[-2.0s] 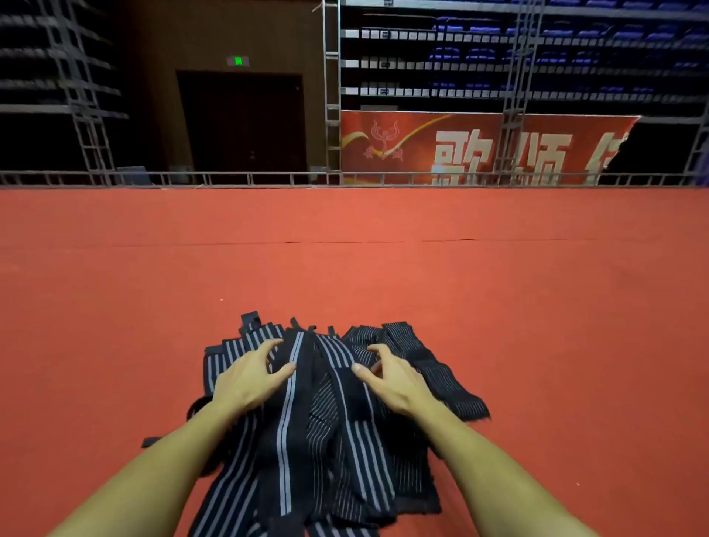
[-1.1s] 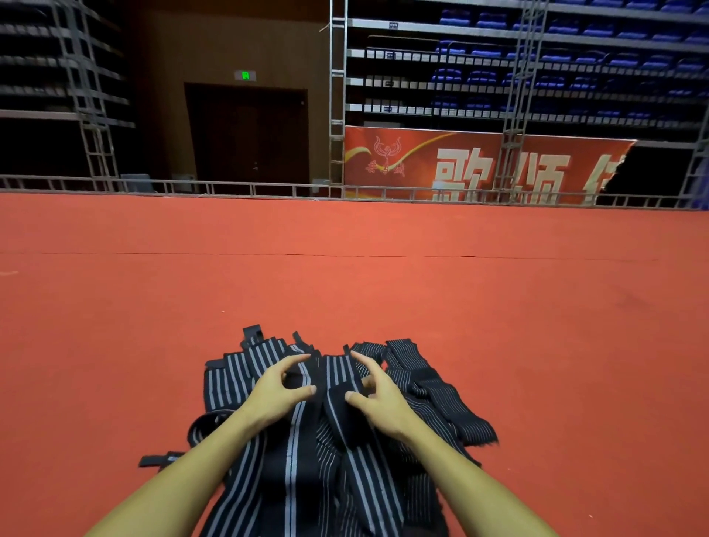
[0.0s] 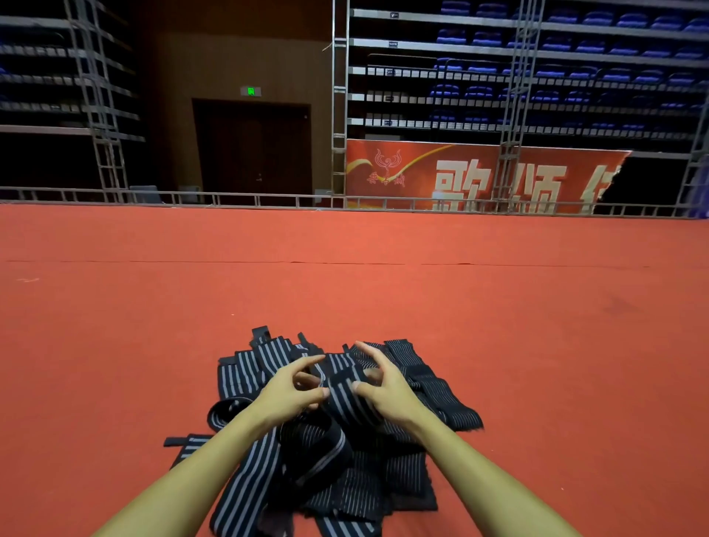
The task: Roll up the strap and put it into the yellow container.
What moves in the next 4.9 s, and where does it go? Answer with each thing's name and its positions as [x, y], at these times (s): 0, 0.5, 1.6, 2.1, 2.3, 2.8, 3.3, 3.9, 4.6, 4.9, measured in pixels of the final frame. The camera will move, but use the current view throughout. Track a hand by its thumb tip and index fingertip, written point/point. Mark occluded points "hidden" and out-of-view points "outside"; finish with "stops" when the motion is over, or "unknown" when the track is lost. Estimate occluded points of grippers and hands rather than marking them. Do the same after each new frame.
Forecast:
black strap with wide grey stripes: [341, 410] [355, 424] [339, 423] [331, 379] [329, 374] [331, 407] [317, 374] [339, 359] [337, 359] [334, 354]
left hand: [329, 389]/[326, 354] [351, 404]/[341, 367] [328, 397]/[298, 372] [335, 346]/[321, 329] [329, 352]/[312, 321] [340, 359]/[317, 312] [315, 299]/[293, 262] [334, 325]/[306, 267] [337, 328]/[324, 273] [334, 313]/[325, 264]
right hand: [357, 385]/[354, 344] [371, 431]/[359, 380] [351, 411]/[360, 374] [332, 392]/[351, 330] [329, 382]/[350, 325] [348, 337]/[395, 317] [323, 364]/[361, 311] [345, 314]/[377, 271] [344, 311]/[361, 268] [346, 333]/[366, 283]

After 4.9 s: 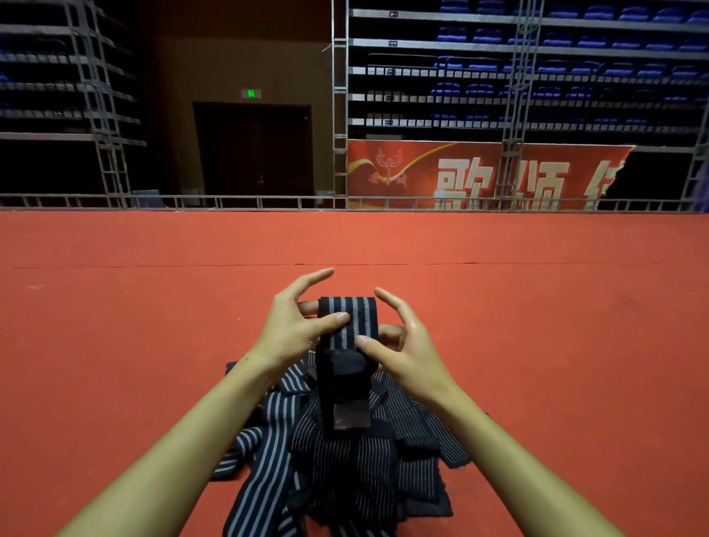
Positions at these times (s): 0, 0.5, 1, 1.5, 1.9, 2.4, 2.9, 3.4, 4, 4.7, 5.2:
black strap with wide grey stripes: [347, 360] [342, 356] [346, 359] [351, 353] [347, 369] [353, 366] [351, 373] [361, 374] [350, 379] stops
left hand: [346, 319]/[335, 269] [343, 309]/[321, 267] [314, 302]/[310, 264] [339, 300]/[326, 244] [344, 312]/[324, 256] [349, 310]/[325, 244] [345, 319]/[333, 263] [352, 325]/[340, 279] [346, 338]/[335, 294] [353, 330]/[342, 289] [351, 317]/[350, 299]
right hand: [359, 338]/[377, 288] [364, 360]/[352, 299] [381, 331]/[381, 273] [359, 306]/[380, 263] [371, 301]/[380, 265] [367, 304]/[377, 265] [376, 313]/[370, 288] [378, 304]/[371, 295] [394, 301]/[388, 289] [368, 304]/[366, 296] [363, 313]/[366, 283]

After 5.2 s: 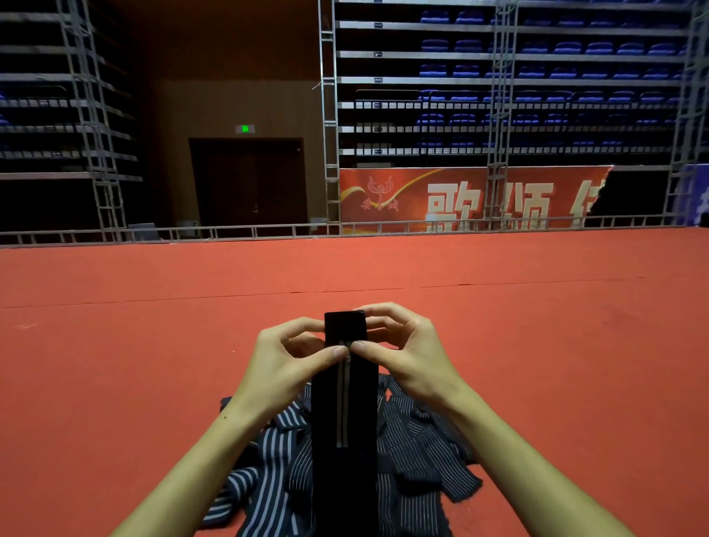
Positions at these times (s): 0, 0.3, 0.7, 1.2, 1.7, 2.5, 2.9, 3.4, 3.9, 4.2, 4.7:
black strap with wide grey stripes: [345, 410] [351, 408] [339, 408] [343, 408] [345, 417] [349, 409] [344, 406] [346, 404] [342, 396] [346, 389] [352, 387]
left hand: [343, 350]/[341, 332] [336, 341]/[339, 318] [329, 338]/[344, 320] [337, 340]/[329, 313] [337, 354]/[341, 336] [347, 345]/[342, 312] [343, 356]/[340, 329] [341, 334]/[340, 331] [343, 362]/[331, 318] [340, 336]/[339, 317] [341, 322]/[341, 301]
right hand: [355, 346]/[357, 315] [361, 340]/[355, 323] [362, 331]/[356, 326] [353, 344]/[356, 313] [358, 359]/[360, 343] [355, 356]/[358, 324] [358, 356]/[354, 327] [363, 358]/[352, 331] [360, 352]/[360, 323] [367, 348]/[367, 317] [369, 323]/[374, 290]

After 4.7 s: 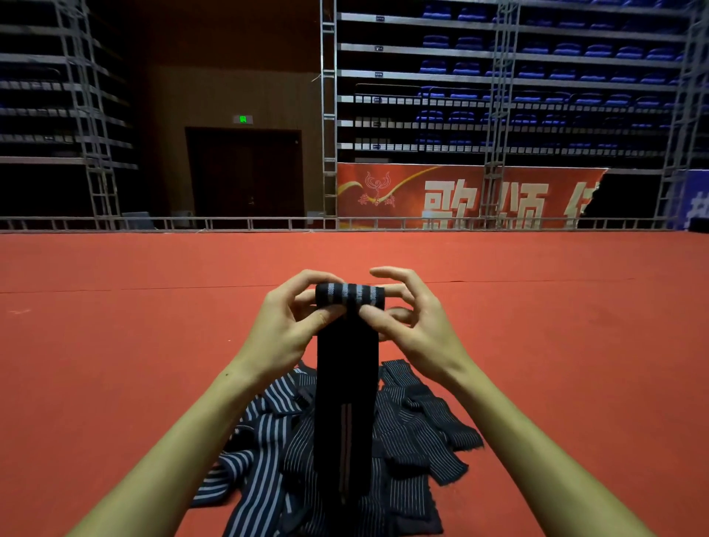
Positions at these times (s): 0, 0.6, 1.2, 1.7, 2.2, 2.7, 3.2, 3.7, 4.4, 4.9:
black strap with wide grey stripes: [348, 371] [347, 377] [342, 384] [351, 376] [352, 374] [358, 366] [352, 365] [358, 360] [359, 344] [357, 341]
left hand: [339, 309]/[339, 289] [336, 301]/[344, 287] [338, 329]/[332, 286] [339, 297]/[344, 304] [350, 326]/[340, 290] [354, 345]/[345, 298] [348, 333]/[346, 296] [351, 320]/[352, 301] [350, 341]/[343, 288] [350, 320]/[348, 300]
right hand: [365, 311]/[371, 279] [367, 314]/[366, 291] [362, 323]/[366, 291] [372, 334]/[372, 300] [372, 337]/[377, 301] [373, 330]/[376, 297] [373, 336]/[378, 291] [381, 339]/[376, 302] [373, 334]/[379, 290] [375, 356]/[376, 305]

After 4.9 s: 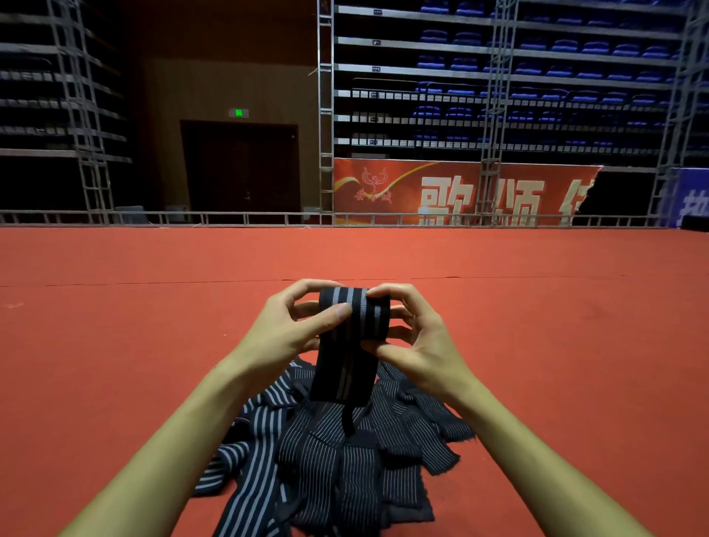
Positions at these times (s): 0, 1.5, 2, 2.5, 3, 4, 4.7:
black strap with wide grey stripes: [351, 332] [343, 336] [364, 347] [562, 420] outside outside outside
left hand: [345, 312]/[342, 292] [339, 370]/[333, 314] [352, 363]/[353, 320] [551, 441]/[532, 377] outside outside outside/[634, 492]
right hand: [369, 347]/[370, 297] [357, 362]/[366, 309] [371, 370]/[377, 314] [581, 455]/[581, 386] outside outside outside

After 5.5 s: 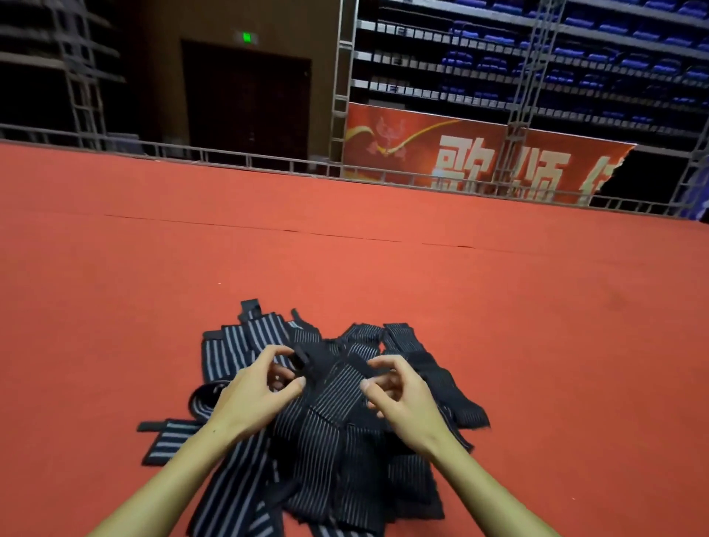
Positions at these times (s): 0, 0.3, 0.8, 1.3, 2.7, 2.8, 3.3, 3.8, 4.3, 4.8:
black strap with thin pinstripes: [330, 415] [333, 401] [338, 400] [353, 376] [367, 372] stops
left hand: [304, 378]/[295, 354] [330, 368]/[320, 341] [342, 364]/[338, 339] [370, 346]/[364, 330] [364, 333]/[376, 329] [361, 332]/[376, 327] [372, 315]/[380, 295] [378, 319]/[392, 306] [362, 309]/[381, 314] [368, 307]/[387, 318]
right hand: [364, 383]/[370, 367] [362, 375]/[370, 362] [360, 369]/[376, 351] [379, 360]/[388, 334] [406, 336]/[405, 334] [408, 334]/[406, 331] [414, 329]/[412, 328] [413, 334]/[413, 333] [397, 344]/[402, 314] [407, 333]/[401, 325]

